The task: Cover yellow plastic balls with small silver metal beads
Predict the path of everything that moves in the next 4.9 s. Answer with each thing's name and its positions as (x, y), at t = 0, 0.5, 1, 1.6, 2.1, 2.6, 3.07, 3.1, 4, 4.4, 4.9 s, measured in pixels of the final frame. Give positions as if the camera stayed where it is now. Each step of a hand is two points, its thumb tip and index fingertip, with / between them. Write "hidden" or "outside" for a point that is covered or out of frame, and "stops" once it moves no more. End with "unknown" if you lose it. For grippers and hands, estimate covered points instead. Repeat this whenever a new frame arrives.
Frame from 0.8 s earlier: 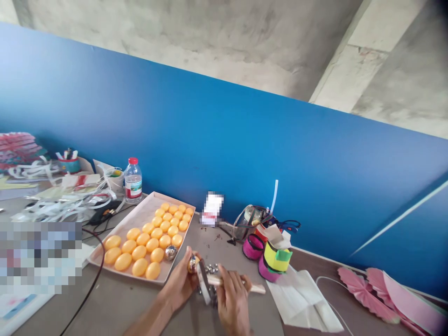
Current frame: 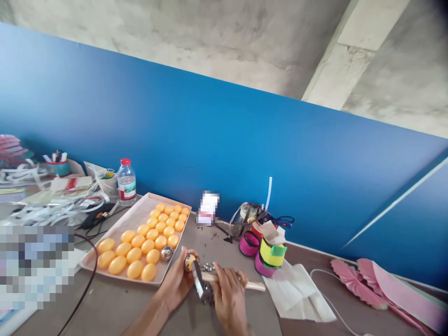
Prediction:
yellow ball partly covered with silver beads: (190, 262) (191, 261) (192, 258) (190, 260) (188, 262) (189, 259) (190, 260) (190, 260) (198, 261) (202, 260) (204, 262)
hammer with wooden handle: (224, 279) (222, 281) (223, 281) (224, 280) (254, 281) (259, 288) stops
left hand: (189, 248)/(196, 254) (186, 248)/(196, 256) (188, 250)/(197, 251) (187, 248)/(195, 254) (188, 250)/(190, 252) (187, 248)/(192, 250) (189, 248)/(194, 250) (189, 248)/(194, 250) (199, 260)/(201, 251) (203, 263)/(204, 251) (206, 266)/(206, 250)
right hand: (217, 279)/(214, 265) (216, 280)/(213, 266) (217, 280)/(215, 265) (219, 279)/(215, 267) (239, 267)/(241, 258) (244, 272)/(248, 263) (241, 270)/(247, 259) (240, 269)/(246, 259) (217, 282)/(209, 285) (220, 275)/(214, 277) (220, 272)/(219, 269)

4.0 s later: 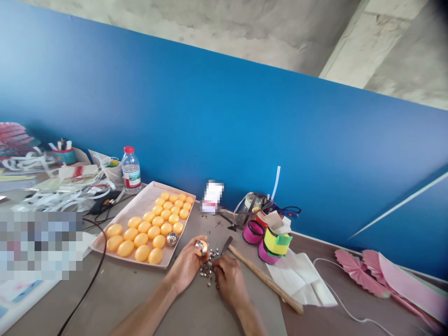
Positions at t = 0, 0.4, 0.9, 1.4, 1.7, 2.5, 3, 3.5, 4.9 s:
yellow ball partly covered with silver beads: (202, 247) (206, 247) (208, 249) (209, 250) (210, 251) (212, 256) (211, 256) (211, 257) (209, 251)
left hand: (203, 246)/(205, 238) (207, 250)/(208, 239) (210, 252)/(210, 238) (214, 259)/(211, 244) (211, 259)/(212, 246) (211, 263)/(216, 251) (211, 265)/(217, 252) (211, 264)/(216, 253) (210, 257)/(211, 241)
right hand: (220, 267)/(212, 270) (223, 261)/(218, 262) (223, 258)/(222, 255) (223, 260)/(221, 259) (222, 260)/(220, 260) (218, 261)/(218, 264) (218, 261)/(219, 265) (217, 262)/(218, 266) (219, 269)/(216, 258)

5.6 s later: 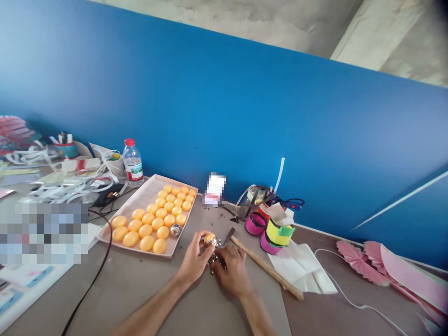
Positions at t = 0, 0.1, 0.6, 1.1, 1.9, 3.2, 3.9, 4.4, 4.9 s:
yellow ball partly covered with silver beads: (209, 240) (209, 240) (209, 240) (213, 243) (215, 246) (216, 248) (212, 243) (210, 240) (209, 239)
left hand: (213, 245)/(212, 236) (213, 245)/(211, 236) (212, 245)/(212, 234) (213, 251)/(217, 238) (214, 255)/(221, 242) (214, 255)/(222, 244) (214, 249)/(217, 238) (214, 249)/(213, 235) (211, 245)/(212, 233)
right hand: (216, 261)/(214, 255) (216, 263)/(213, 256) (226, 252)/(221, 251) (225, 249)/(223, 249) (222, 251)/(221, 254) (220, 253)/(221, 255) (232, 244)/(230, 243) (219, 261)/(219, 249) (222, 260)/(217, 262)

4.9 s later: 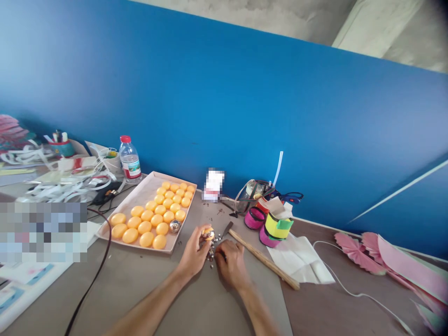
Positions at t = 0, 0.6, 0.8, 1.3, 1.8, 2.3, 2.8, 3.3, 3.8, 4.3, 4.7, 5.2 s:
yellow ball partly covered with silver beads: (208, 234) (212, 238) (212, 240) (214, 240) (215, 242) (215, 242) (215, 242) (211, 238) (212, 238) (212, 238) (214, 240) (215, 243)
small silver metal bead: hidden hidden hidden hidden hidden hidden hidden hidden hidden (223, 246) (221, 244) (220, 298)
left hand: (211, 240)/(211, 228) (216, 243)/(213, 231) (217, 244)/(213, 232) (217, 246)/(216, 235) (216, 247)/(217, 236) (216, 249)/(219, 237) (217, 249)/(219, 239) (213, 244)/(214, 233) (213, 243)/(213, 232) (213, 244)/(213, 233) (215, 246)/(216, 236) (215, 248)/(219, 237)
right hand: (221, 254)/(217, 256) (227, 243)/(228, 242) (227, 243)/(227, 242) (224, 243)/(225, 244) (222, 244)/(222, 246) (222, 246)/(224, 247) (222, 243)/(224, 246) (220, 253)/(217, 250) (220, 256)/(216, 259) (223, 248)/(220, 249) stops

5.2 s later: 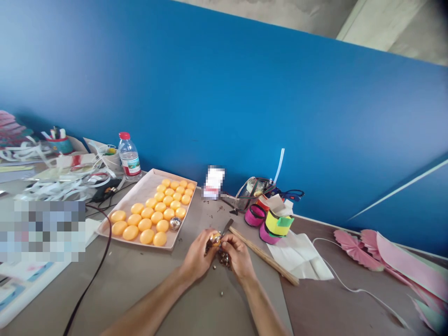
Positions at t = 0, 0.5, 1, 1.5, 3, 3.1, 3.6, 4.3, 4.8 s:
right hand: (222, 241)/(223, 243) (221, 244)/(222, 246) (220, 245)/(225, 247) (229, 238)/(228, 235) (225, 239)/(226, 237) (223, 240)/(224, 240) stops

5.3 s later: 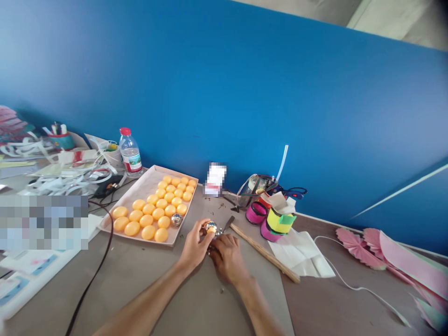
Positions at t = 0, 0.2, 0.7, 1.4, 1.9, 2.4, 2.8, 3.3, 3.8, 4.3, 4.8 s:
left hand: (212, 232)/(211, 222) (212, 231)/(211, 222) (212, 232)/(211, 223) (213, 233)/(212, 223) (217, 237)/(216, 227) (218, 237)/(216, 227) (218, 239)/(217, 229) (219, 239)/(218, 229) (212, 230)/(210, 222) (213, 230)/(210, 222) (215, 233)/(213, 224)
right hand: (212, 252)/(208, 247) (217, 247)/(213, 252) (224, 241)/(219, 243) (226, 236)/(223, 239) (224, 237)/(225, 239) (224, 237)/(224, 240) (224, 238)/(228, 239) (223, 236)/(227, 241) (210, 257)/(207, 249) (223, 243)/(220, 244) (224, 237)/(224, 235)

